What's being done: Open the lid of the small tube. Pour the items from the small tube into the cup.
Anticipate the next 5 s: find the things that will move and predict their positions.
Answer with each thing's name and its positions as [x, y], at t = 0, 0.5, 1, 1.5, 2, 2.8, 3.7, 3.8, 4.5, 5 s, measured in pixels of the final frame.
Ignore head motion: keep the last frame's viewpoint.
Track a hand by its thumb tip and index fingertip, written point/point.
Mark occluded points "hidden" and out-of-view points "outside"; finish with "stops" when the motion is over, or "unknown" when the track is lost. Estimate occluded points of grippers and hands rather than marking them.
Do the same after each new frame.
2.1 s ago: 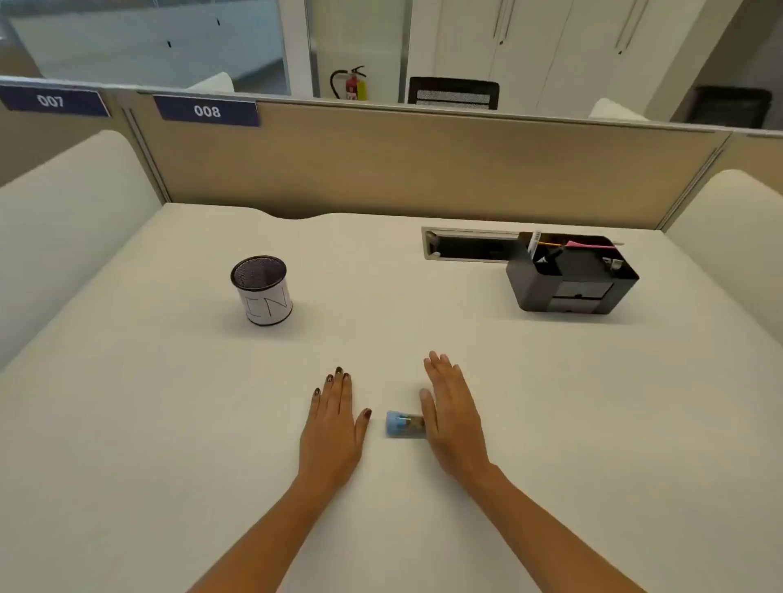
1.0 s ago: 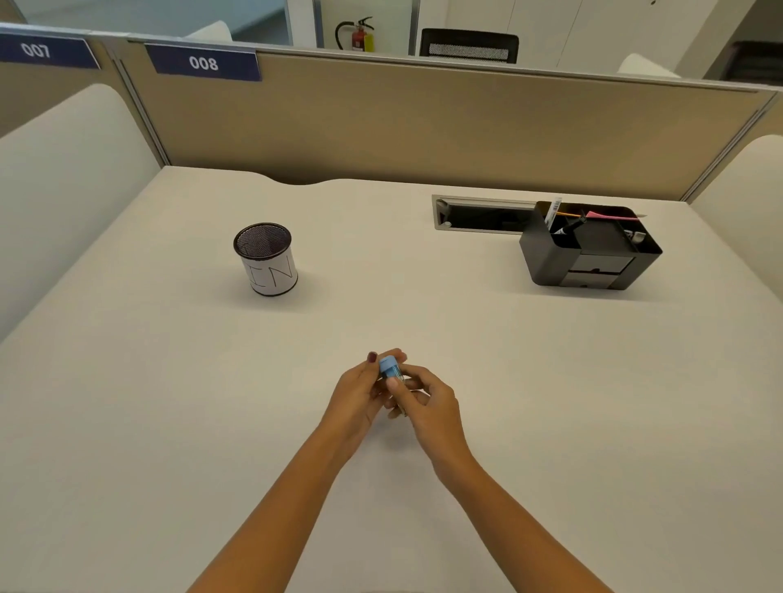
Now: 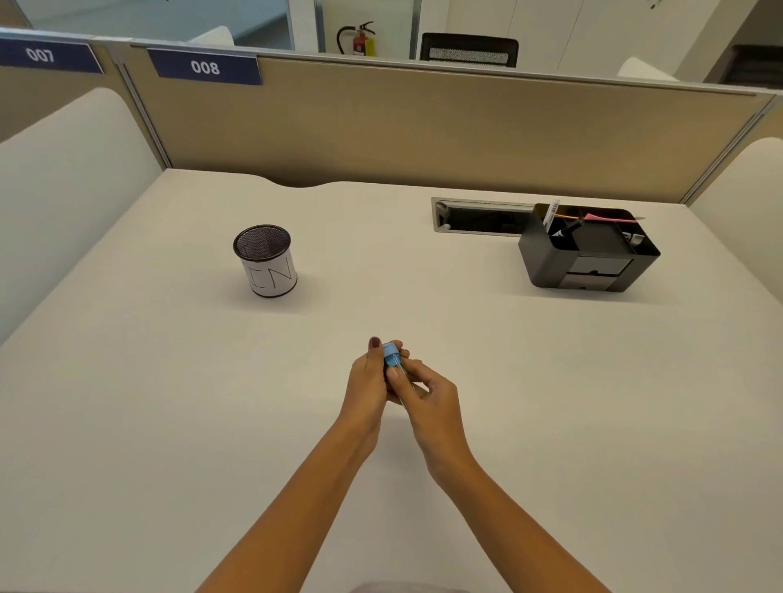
small clear tube: [398, 372] [407, 373] [399, 358] [400, 353] [421, 359] [433, 360] [324, 249] [314, 237] [277, 217] [270, 218]
blue tube cap: [390, 353] [392, 348] [392, 340] [384, 327] [371, 354] [400, 400] stops
brown shavings: hidden hidden hidden hidden [422, 355] hidden [327, 253] [316, 243] [283, 229] [262, 253]
left hand: [377, 336]/[405, 344] [380, 336]/[407, 338] [379, 324]/[409, 332] [368, 313]/[398, 317] [384, 352]/[376, 344] [411, 420]/[392, 384] [283, 304]/[245, 291] [282, 295]/[237, 282] [289, 269]/[240, 248] [288, 270]/[241, 250]
right hand: [388, 369]/[385, 357] [389, 365]/[393, 348] [393, 358]/[392, 342] [390, 360]/[394, 337] [413, 364]/[418, 340] [427, 366]/[433, 343] [329, 260]/[338, 251] [322, 246]/[326, 238] [286, 220]/[300, 209] [280, 219]/[295, 206]

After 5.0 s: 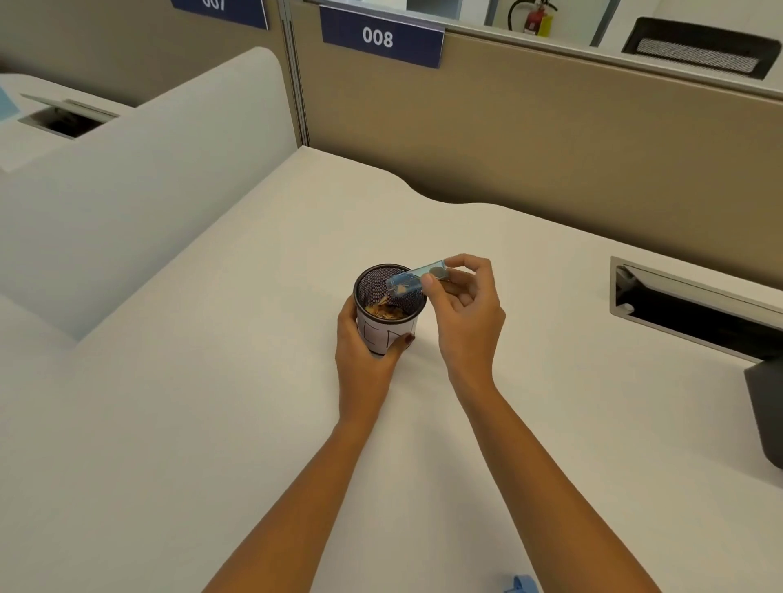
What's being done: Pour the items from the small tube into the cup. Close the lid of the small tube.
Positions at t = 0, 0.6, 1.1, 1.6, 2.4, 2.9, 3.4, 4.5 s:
small clear tube: [416, 279] [411, 282] [430, 274] [521, 344] outside outside outside outside
blue tube cap: [522, 586] [522, 586] [522, 586] [522, 586] [516, 573] [523, 559] [541, 559] [563, 575]
left hand: [411, 334]/[361, 292] [412, 335]/[362, 293] [411, 337]/[363, 292] [416, 358]/[347, 305] outside/[547, 574] [536, 581]/[542, 573] [557, 592]/[562, 590] outside
right hand: [426, 275]/[451, 262] [416, 280]/[454, 248] [442, 274]/[487, 260] [534, 353]/[570, 347] outside outside outside outside

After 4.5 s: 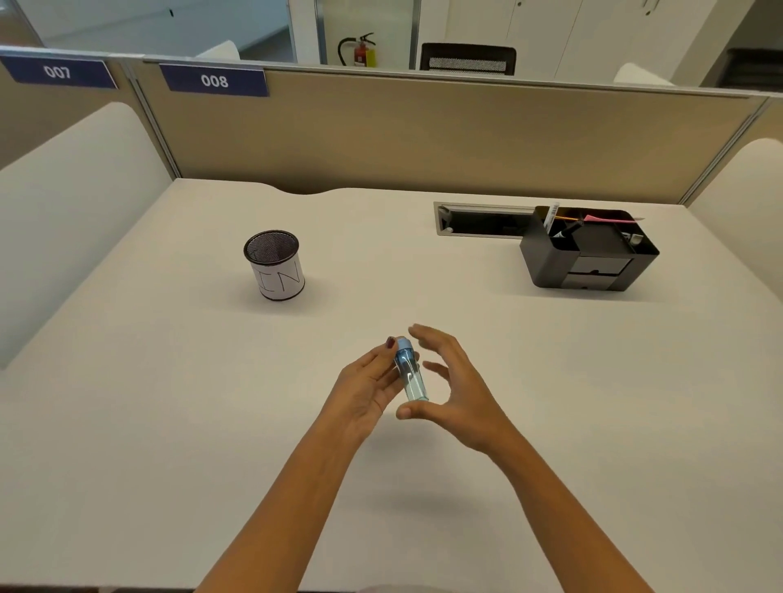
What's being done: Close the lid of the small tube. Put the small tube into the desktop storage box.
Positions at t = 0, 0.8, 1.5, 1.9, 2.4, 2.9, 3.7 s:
small clear tube: [414, 379] [413, 373] [447, 333] [560, 285] [650, 227] [628, 228] [622, 237]
blue tube cap: [404, 348] [414, 343] [427, 312] [552, 266] [648, 207] [622, 213] [614, 223]
left hand: [398, 343]/[409, 345] [413, 354]/[424, 365] [439, 327]/[445, 321] [503, 287]/[485, 266] [582, 271]/[568, 230] [574, 276]/[564, 241] [571, 278]/[563, 240]
right hand: [389, 410]/[408, 332] [384, 402]/[411, 329] [446, 348]/[458, 326] [566, 299]/[574, 293] [652, 238]/[663, 237] [631, 236]/[645, 232] [623, 241]/[639, 237]

